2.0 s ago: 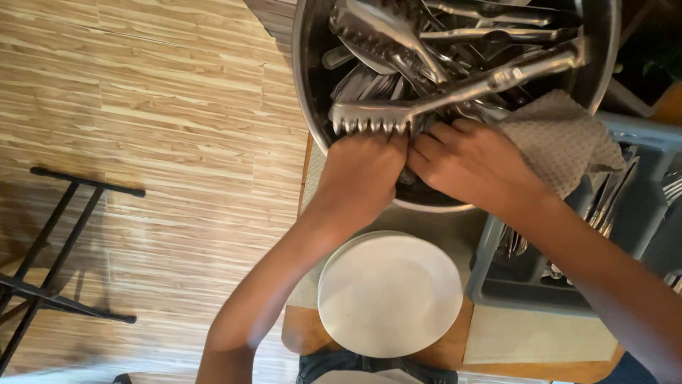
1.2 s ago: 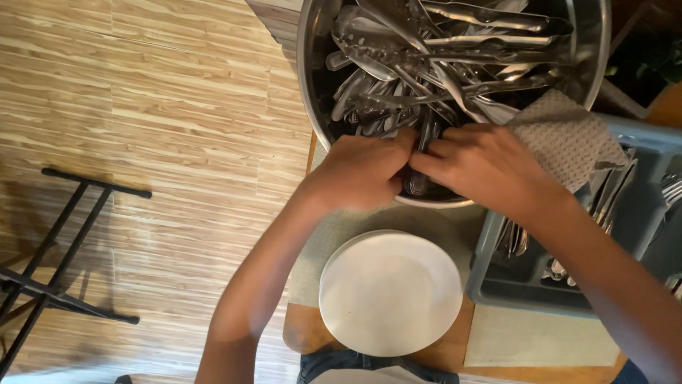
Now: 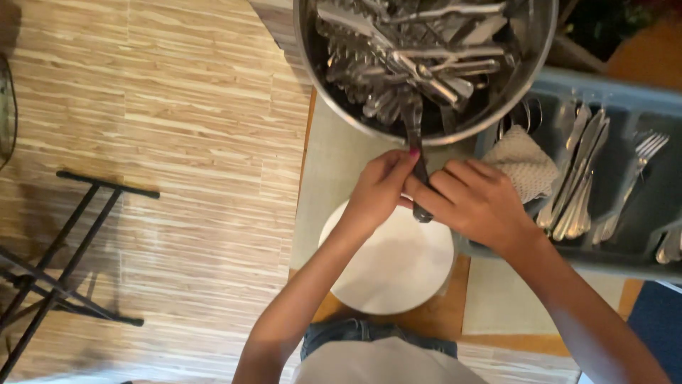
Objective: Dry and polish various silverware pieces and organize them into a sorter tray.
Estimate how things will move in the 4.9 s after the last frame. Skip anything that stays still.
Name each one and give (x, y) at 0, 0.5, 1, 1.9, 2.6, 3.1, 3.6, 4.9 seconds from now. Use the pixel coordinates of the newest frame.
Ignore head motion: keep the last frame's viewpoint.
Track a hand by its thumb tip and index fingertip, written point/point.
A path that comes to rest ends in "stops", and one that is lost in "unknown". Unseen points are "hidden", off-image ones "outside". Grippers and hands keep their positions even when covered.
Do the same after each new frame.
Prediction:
beige waffle-weave cloth: (522, 165) (504, 274) (548, 299) (599, 276) (558, 266) (636, 277) (577, 278) (599, 228)
pair of steel table knives: (413, 141) (426, 158) (510, 252) (549, 280) (580, 274) (557, 254) (552, 235) (562, 251)
left hand: (413, 154)/(422, 166) (424, 180)/(431, 190) (496, 267)/(508, 263) (528, 295)/(531, 292) (552, 286)/(545, 291) (543, 264)/(552, 257) (537, 250)/(545, 242) (538, 258)/(528, 257)
right hand: (430, 190)/(412, 180) (450, 251)/(430, 230) (562, 292)/(601, 275) (604, 276)/(633, 279) (566, 273)/(578, 251) (630, 286)/(661, 288) (527, 297)/(529, 292) (592, 228)/(608, 227)

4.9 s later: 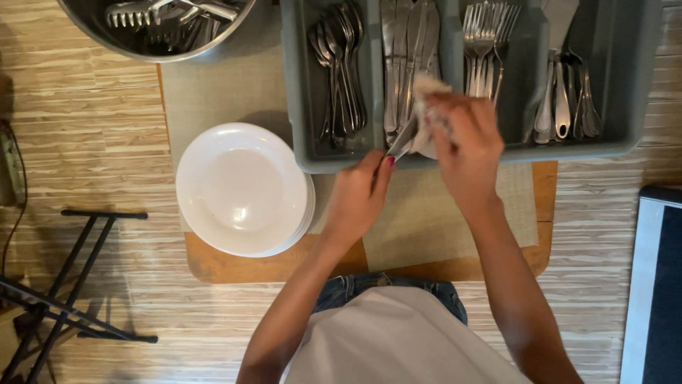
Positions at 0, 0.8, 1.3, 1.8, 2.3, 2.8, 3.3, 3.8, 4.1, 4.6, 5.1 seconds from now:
beige waffle-weave cloth: (429, 112) (412, 152) (444, 147) (438, 193) (440, 174) (431, 169) (433, 166) (423, 166) (408, 177) (323, 196) (267, 145)
pair of steel table knives: (401, 144) (402, 148) (385, 144) (390, 136) (411, 96) (403, 72) (407, 63) (405, 72) hidden hidden hidden
left hand: (389, 160)/(388, 164) (399, 160)/(404, 175) (392, 154)/(395, 179) (389, 141)/(402, 155) (407, 113)/(406, 113) (408, 87)/(407, 79) (402, 101)/(400, 55) (398, 122)/(402, 97) (393, 165)/(395, 153) (298, 179)/(308, 173) (252, 144)/(255, 134)
right hand: (428, 115)/(431, 106) (424, 145)/(419, 128) (465, 135)/(463, 121) (418, 165)/(421, 150) (419, 123)/(426, 96) (414, 105)/(418, 78) (414, 104)/(420, 74) (408, 115)/(408, 102) (398, 123)/(399, 116) (315, 179)/(312, 130) (272, 139)/(269, 115)

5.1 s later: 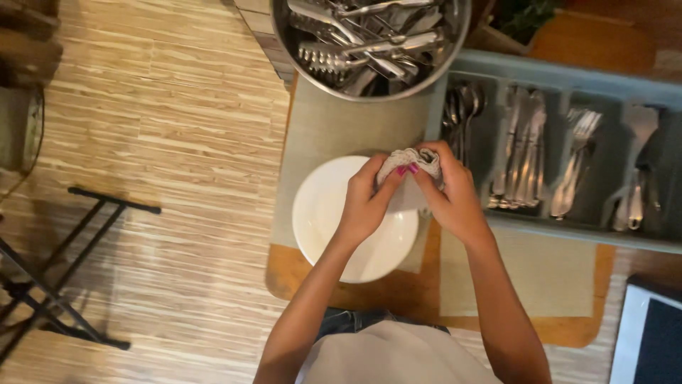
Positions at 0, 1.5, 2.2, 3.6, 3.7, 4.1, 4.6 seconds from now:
beige waffle-weave cloth: (409, 176) (469, 96) (457, 89) (461, 82) (460, 91) (456, 121) (455, 148)
steel table knife: hidden hidden hidden (369, 79) (370, 82) (368, 97) (380, 106)
left hand: (399, 172)/(399, 163) (355, 85)/(364, 68) (350, 107)/(351, 104) (352, 96)/(353, 74) (353, 98)/(357, 94) (368, 113)/(378, 136) (379, 132)/(391, 143)
right hand: (416, 172)/(418, 150) (388, 110)/(393, 112) (381, 98)/(379, 94) (387, 117)/(379, 109) (387, 121)/(373, 108) (389, 141)/(369, 118) (389, 156)/(375, 133)

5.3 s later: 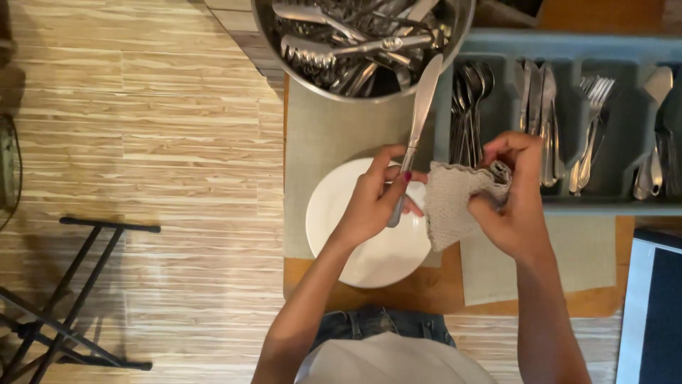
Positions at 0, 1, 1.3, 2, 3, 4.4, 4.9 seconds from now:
beige waffle-weave cloth: (460, 201) (480, 225) (502, 234) (587, 202) (547, 201) (523, 234) (462, 181)
steel table knife: (413, 141) (470, 212) (503, 215) (612, 181) (529, 131) hidden hidden
left hand: (404, 176)/(410, 154) (459, 239)/(465, 226) (478, 246)/(491, 240) (521, 233)/(528, 222) (523, 174)/(523, 186) (504, 203)/(501, 199) (413, 162)/(416, 163)
right hand: (474, 195)/(492, 152) (507, 202)/(532, 176) (532, 211)/(592, 182) (634, 172)/(599, 157) (532, 160)/(542, 135) (523, 215)/(515, 189) (449, 153)/(454, 141)

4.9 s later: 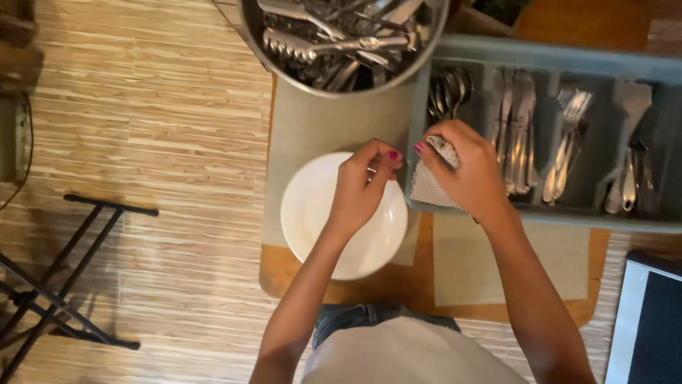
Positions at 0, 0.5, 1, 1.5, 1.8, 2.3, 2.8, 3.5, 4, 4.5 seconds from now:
beige waffle-weave cloth: (435, 176) (418, 118) (491, 86) (478, 79) (455, 95) (405, 136) (442, 189) (550, 241) (543, 270) (619, 249)
steel table knife: hidden hidden hidden hidden (378, 80) (386, 98) (432, 135) (495, 220) (511, 240) (480, 218)
left hand: (391, 155)/(395, 157) (358, 100)/(363, 96) (366, 106)/(362, 101) (369, 101)/(360, 89) (370, 105)/(373, 74) (388, 123)/(399, 82) (435, 149)/(454, 118) (510, 205)/(509, 212) (530, 231)/(528, 227) (485, 216)/(499, 212)
right hand: (424, 149)/(429, 138) (409, 97)/(415, 84) (403, 100)/(386, 100) (395, 107)/(387, 96) (390, 124)/(386, 103) (385, 123)/(389, 105) (437, 168)/(451, 152) (566, 225)/(579, 215) (556, 235)/(551, 216) (635, 230)/outside

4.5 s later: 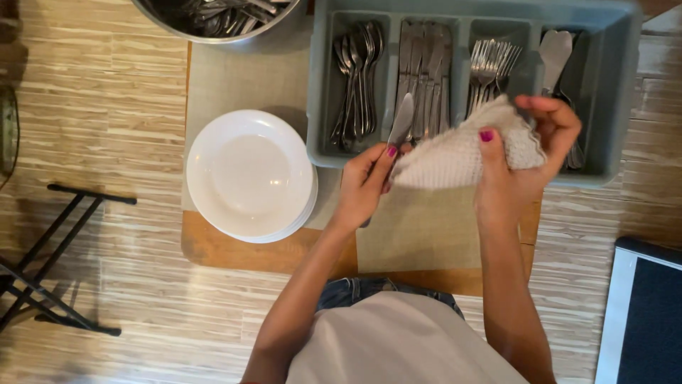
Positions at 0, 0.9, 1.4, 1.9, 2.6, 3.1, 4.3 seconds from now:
beige waffle-weave cloth: (474, 149) (485, 142) (433, 177) (452, 143) (434, 121) (434, 115) (429, 115)
steel table knife: (388, 158) (426, 176) (425, 154) (426, 149) (429, 144) (426, 140) (472, 105)
left hand: (391, 154)/(408, 152) (422, 183)/(433, 174) (420, 159)/(427, 151) (428, 155)/(426, 158) (421, 154)/(414, 159) (421, 152)/(412, 166) (417, 162)/(423, 171)
right hand: (483, 126)/(525, 101) (495, 133)/(510, 122) (423, 169)/(433, 154) (450, 169)/(467, 142) (448, 149)/(443, 145) (441, 150)/(447, 137) (431, 149)/(438, 132)

